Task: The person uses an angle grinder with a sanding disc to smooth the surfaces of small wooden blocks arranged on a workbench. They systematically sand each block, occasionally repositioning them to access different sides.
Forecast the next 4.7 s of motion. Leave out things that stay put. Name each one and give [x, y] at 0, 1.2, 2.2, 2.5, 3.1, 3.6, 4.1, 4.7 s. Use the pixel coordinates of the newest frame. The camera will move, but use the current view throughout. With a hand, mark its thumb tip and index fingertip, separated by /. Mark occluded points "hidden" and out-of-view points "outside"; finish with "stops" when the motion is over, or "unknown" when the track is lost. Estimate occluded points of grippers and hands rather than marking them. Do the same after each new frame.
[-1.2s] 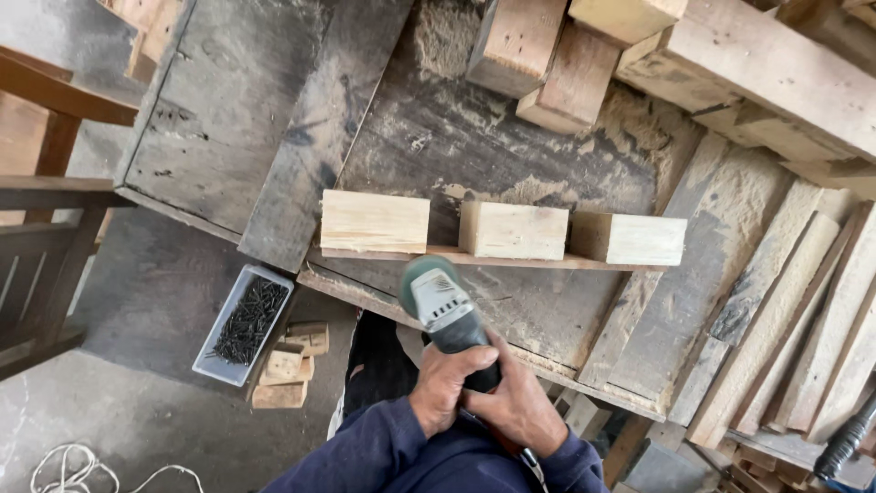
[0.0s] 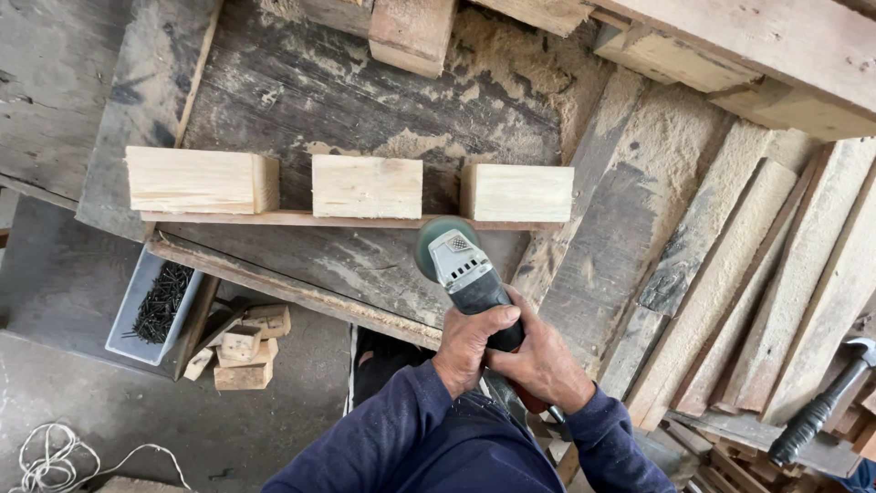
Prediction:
angle grinder with sanding disc: [483, 297] [553, 309] [533, 313] [538, 312] [623, 328] [614, 300] [561, 316] [460, 326]
left hand: [510, 313]/[507, 303] [589, 327]/[582, 315] [568, 333]/[560, 319] [572, 330]/[562, 316] [654, 365]/[647, 349] [551, 400]/[558, 319] [452, 393]/[500, 334] [456, 363]/[466, 343]
right hand: [489, 355]/[506, 282] [562, 362]/[575, 297] [535, 369]/[555, 305] [543, 364]/[558, 300] [589, 367]/[608, 338] [597, 319]/[590, 303] [556, 333]/[531, 312] [423, 354]/[470, 326]

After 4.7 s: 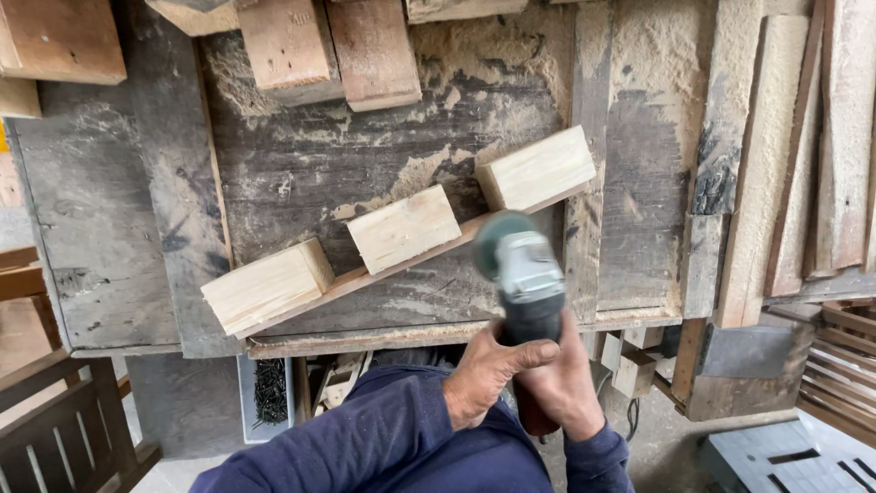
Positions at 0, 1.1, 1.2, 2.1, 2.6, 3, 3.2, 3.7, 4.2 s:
angle grinder with sanding disc: [531, 312] [508, 302] [523, 296] [494, 295] [455, 315] [519, 295] [466, 294] [514, 271] [610, 292]
left hand: [544, 349]/[543, 324] [543, 317]/[538, 304] [554, 315]/[551, 303] [523, 308]/[525, 298] [490, 326]/[492, 310] [550, 313]/[550, 299] [501, 312]/[502, 292] [547, 290]/[548, 281] [584, 387]/[579, 304]
right hand: [510, 351]/[540, 307] [504, 344]/[534, 287] [514, 338]/[543, 285] [491, 339]/[520, 273] [467, 359]/[490, 288] [509, 341]/[546, 277] [479, 343]/[502, 275] [513, 323]/[544, 260] [590, 310]/[602, 290]

